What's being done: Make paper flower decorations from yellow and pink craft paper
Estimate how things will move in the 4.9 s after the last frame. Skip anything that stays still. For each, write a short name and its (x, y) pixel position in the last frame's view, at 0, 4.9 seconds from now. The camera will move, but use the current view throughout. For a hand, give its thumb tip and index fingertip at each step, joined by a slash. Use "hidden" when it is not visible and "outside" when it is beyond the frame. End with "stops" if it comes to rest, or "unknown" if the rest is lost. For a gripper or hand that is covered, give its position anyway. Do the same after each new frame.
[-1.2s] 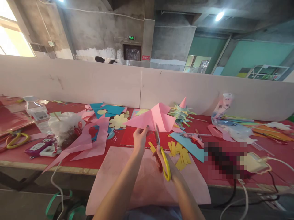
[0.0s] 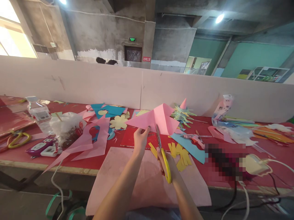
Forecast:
yellow-handled scissors: (163, 157) (171, 154)
pink paper triangle: (146, 121) (155, 129)
pink paper offcut: (167, 120) (175, 130)
left hand: (150, 126)/(150, 127) (156, 133)/(157, 139)
right hand: (156, 149)/(158, 160) (165, 145)/(166, 158)

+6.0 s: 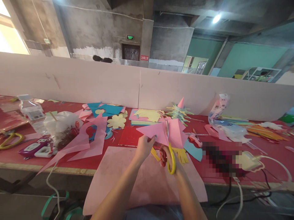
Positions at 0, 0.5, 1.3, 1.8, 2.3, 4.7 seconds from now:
yellow-handled scissors: hidden hidden (169, 151) (169, 151) (170, 154) (190, 155)
pink paper triangle: (155, 131) (155, 132) (155, 132) (156, 133) (139, 124) (147, 132)
pink paper offcut: (177, 133) (177, 133) (177, 134) (173, 133) (194, 130) (194, 130)
left hand: (156, 136)/(155, 142) (156, 136)/(156, 141) (156, 136)/(156, 141) (156, 137)/(156, 142) (140, 126)/(141, 130) (146, 132)/(144, 137)

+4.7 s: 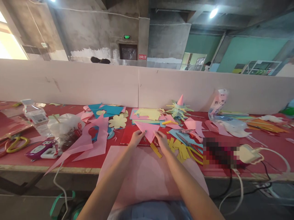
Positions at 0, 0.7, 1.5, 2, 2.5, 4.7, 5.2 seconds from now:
pink paper triangle: (148, 130) (149, 130) (152, 126) (157, 129) (157, 129) (152, 133) (155, 134)
right hand: (155, 131)/(156, 137) (158, 130)/(156, 134) (157, 130)/(160, 124) (155, 131)/(153, 130) (153, 133)/(151, 131) (153, 135)/(151, 133) unknown

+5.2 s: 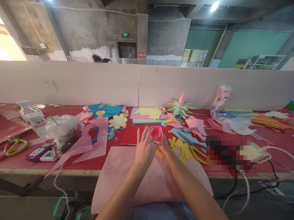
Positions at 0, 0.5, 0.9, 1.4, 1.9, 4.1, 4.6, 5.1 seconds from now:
pink paper triangle: (156, 134) (152, 135) (151, 133) (149, 133) (149, 134) (153, 133) stops
left hand: (159, 143)/(159, 139) (149, 142)/(155, 146) (149, 141)/(153, 144) (147, 143)/(152, 142) (149, 142)/(152, 145) (148, 129)/(150, 126) (151, 142)/(155, 141) (148, 141)/(153, 142)

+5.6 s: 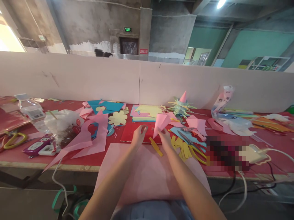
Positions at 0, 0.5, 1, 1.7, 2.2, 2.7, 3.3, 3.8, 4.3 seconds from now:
left hand: (147, 125)/(148, 125) (155, 134)/(154, 135) (154, 132)/(154, 134) (154, 134)/(153, 132) (154, 132)/(154, 132) (154, 133)/(154, 134) (153, 131)/(153, 133) (155, 136)/(154, 133) (153, 131)/(152, 136)
right hand: (158, 128)/(157, 127) (157, 128)/(156, 126) (159, 127)/(158, 124) (165, 125)/(165, 123) (165, 125)/(165, 123) (160, 127)/(160, 123) (164, 126)/(164, 123) stops

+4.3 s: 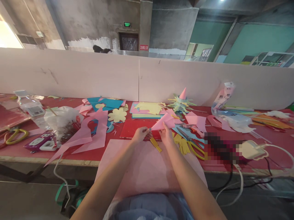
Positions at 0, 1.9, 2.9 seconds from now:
pink paper triangle: (164, 123) (155, 126) (155, 124)
left hand: (151, 127)/(151, 133) (152, 130)/(150, 133) (139, 122)/(149, 127)

